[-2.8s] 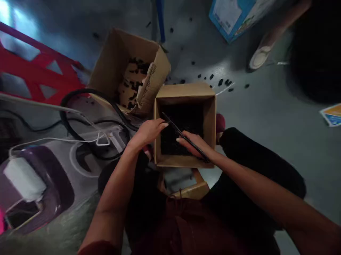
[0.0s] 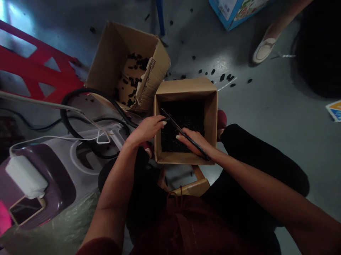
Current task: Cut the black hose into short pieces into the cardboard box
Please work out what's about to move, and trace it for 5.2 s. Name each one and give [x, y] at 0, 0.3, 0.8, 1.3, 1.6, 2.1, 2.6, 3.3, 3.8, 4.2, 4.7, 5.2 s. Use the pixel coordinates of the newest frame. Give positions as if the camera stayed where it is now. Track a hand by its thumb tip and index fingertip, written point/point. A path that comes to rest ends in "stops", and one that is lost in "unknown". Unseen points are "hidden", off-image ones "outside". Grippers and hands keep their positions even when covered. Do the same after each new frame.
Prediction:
large black scissors: [181, 131] [183, 128] [192, 118] [198, 109] [201, 108] [183, 126] [181, 126] [180, 127] [180, 127] [181, 129] [181, 130] [181, 134]
long black hose: [85, 90] [86, 89] [89, 89] [100, 86] [90, 92] [76, 94] [78, 94] [81, 95] [82, 95] [83, 97] [84, 97] [83, 94]
left hand: [164, 122]/[168, 122] [167, 122]/[171, 116] [172, 130]/[174, 113] [178, 132]/[179, 128] [175, 122]/[175, 123] [164, 113]/[165, 118] [165, 115]/[167, 119] [164, 115]/[165, 121] [164, 116]/[163, 124] [166, 120]/[161, 129] [165, 119]/[161, 129] [163, 122]/[162, 130]
right hand: [177, 137]/[181, 139] [177, 131]/[182, 136] [180, 124]/[184, 120] [184, 122]/[191, 113] [188, 115]/[192, 112] [175, 135]/[179, 130] [174, 137]/[178, 130] [174, 139]/[176, 131] [174, 138]/[176, 130] [175, 138]/[178, 134] [177, 136]/[181, 138] [177, 139]/[182, 141]

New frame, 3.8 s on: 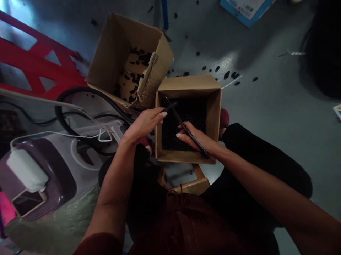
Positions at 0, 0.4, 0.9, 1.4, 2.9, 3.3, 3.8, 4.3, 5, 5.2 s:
large black scissors: [182, 125] [183, 127] [183, 128] [183, 132] [209, 106] [211, 103] [207, 106] [186, 124] [184, 126] [184, 126]
long black hose: [82, 89] [83, 91] [84, 91] [82, 88] [95, 87] [86, 94] [93, 90] [79, 90] stops
left hand: [166, 113]/[164, 121] [168, 117]/[163, 126] [167, 117]/[162, 126] [165, 119]/[163, 127] [171, 127]/[172, 122] [171, 118]/[169, 121] [178, 124]/[179, 122] [161, 108]/[164, 104] [162, 114]/[166, 107] [165, 116]/[170, 111]
right hand: [175, 136]/[178, 128] [176, 136]/[179, 131] [179, 134]/[183, 136] [179, 137]/[183, 139] [195, 113]/[201, 107] [197, 112]/[203, 105] [192, 115]/[198, 107] [178, 130]/[180, 127] [177, 132]/[178, 129] [176, 134]/[179, 129]

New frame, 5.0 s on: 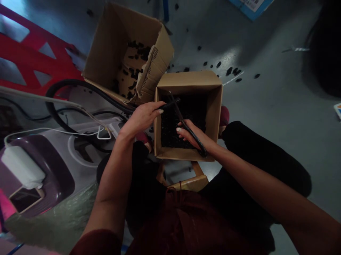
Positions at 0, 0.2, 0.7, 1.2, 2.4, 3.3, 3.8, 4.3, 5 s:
long black hose: [74, 82] [75, 83] [79, 85] [81, 87] [83, 86] [76, 85] [79, 87] [83, 88] [85, 91]
left hand: [162, 110]/[166, 104] [164, 113]/[169, 107] [163, 112]/[168, 108] [162, 111]/[166, 109] [163, 115]/[167, 113] [161, 105]/[165, 101] [162, 108]/[167, 103] [166, 110]/[170, 109] [167, 112]/[170, 115]
right hand: [176, 129]/[178, 126] [175, 131]/[178, 126] [178, 127]/[182, 130] [180, 129]/[183, 131] [177, 129]/[180, 131] [177, 129]/[178, 129] [174, 133]/[177, 129] [174, 132]/[177, 128] [177, 130]/[180, 132]

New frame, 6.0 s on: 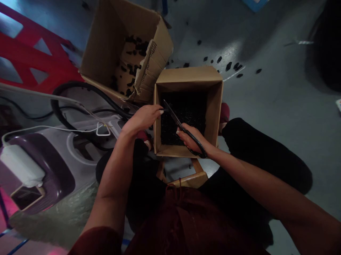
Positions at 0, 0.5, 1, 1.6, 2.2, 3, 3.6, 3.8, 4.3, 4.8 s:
large black scissors: [180, 126] [182, 125] [192, 114] [199, 102] [186, 117] [182, 118] stops
long black hose: [78, 84] [74, 81] [80, 81] [93, 80] [74, 85] stops
left hand: [161, 111]/[164, 112] [164, 112]/[168, 108] [169, 116]/[172, 111] [175, 124]/[175, 117] [161, 103]/[165, 105] [164, 110]/[168, 109] [164, 112]/[167, 113] [165, 111]/[168, 111] [163, 109]/[167, 111] [161, 111]/[164, 110]
right hand: [178, 132]/[178, 133] [176, 127]/[179, 130] [180, 118]/[185, 115] [185, 113]/[191, 105] [179, 117]/[178, 120] [174, 125]/[176, 120] [176, 123]/[178, 125] [177, 123]/[179, 126] [176, 124]/[181, 127] [177, 125]/[182, 129]

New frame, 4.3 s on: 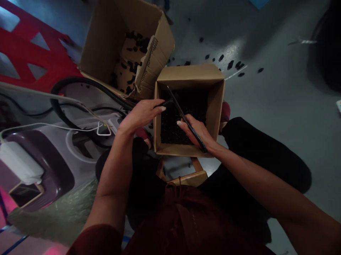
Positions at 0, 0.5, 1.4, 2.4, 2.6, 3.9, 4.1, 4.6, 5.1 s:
large black scissors: [183, 117] [183, 118] [185, 118] [182, 120] [183, 121] [183, 120] [183, 122] [182, 128] [185, 127]
long black hose: [77, 79] [75, 78] [77, 80] [85, 83] [86, 84] [85, 85] [83, 83] [77, 80] [79, 80]
left hand: [164, 107]/[168, 109] [162, 109]/[165, 108] [162, 105]/[165, 103] [166, 107]/[168, 111] [168, 109]/[167, 115] [166, 106]/[166, 112] [165, 108]/[166, 111] [164, 110]/[167, 106] [163, 106]/[167, 101]
right hand: [177, 122]/[182, 126] [178, 123]/[182, 127] [177, 120]/[179, 123] [175, 127]/[177, 124] [175, 127]/[177, 123] [178, 125]/[181, 127] [177, 126]/[180, 129] [176, 129]/[178, 134] [182, 122]/[179, 129]

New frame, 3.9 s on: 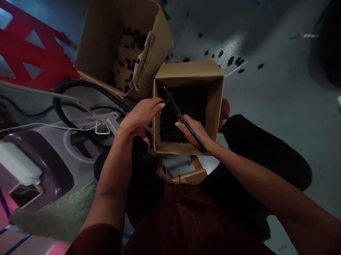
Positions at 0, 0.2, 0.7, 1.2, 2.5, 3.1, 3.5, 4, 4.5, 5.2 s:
large black scissors: [182, 118] [182, 120] [180, 126] [184, 125] [180, 122] [179, 122] [180, 120] [180, 120] [181, 121] [192, 107]
long black hose: [79, 83] [77, 81] [71, 79] [73, 78] [81, 82] [82, 83] [82, 82] [81, 84] [81, 83] [91, 80]
left hand: [164, 104]/[165, 110] [163, 106]/[164, 110] [162, 108]/[166, 104] [162, 104]/[165, 99] [165, 104]/[168, 107] [165, 106]/[168, 109] [164, 106]/[166, 110] [164, 107]/[167, 107] [163, 108]/[166, 106] [172, 119]/[176, 109]
right hand: [176, 123]/[180, 126] [175, 125]/[178, 127] [174, 127]/[177, 132] [181, 120]/[178, 128] [171, 129]/[174, 125] [170, 131]/[174, 126] [174, 126]/[176, 127] [176, 126]/[178, 127] [176, 126]/[178, 128] [179, 114]/[185, 108]

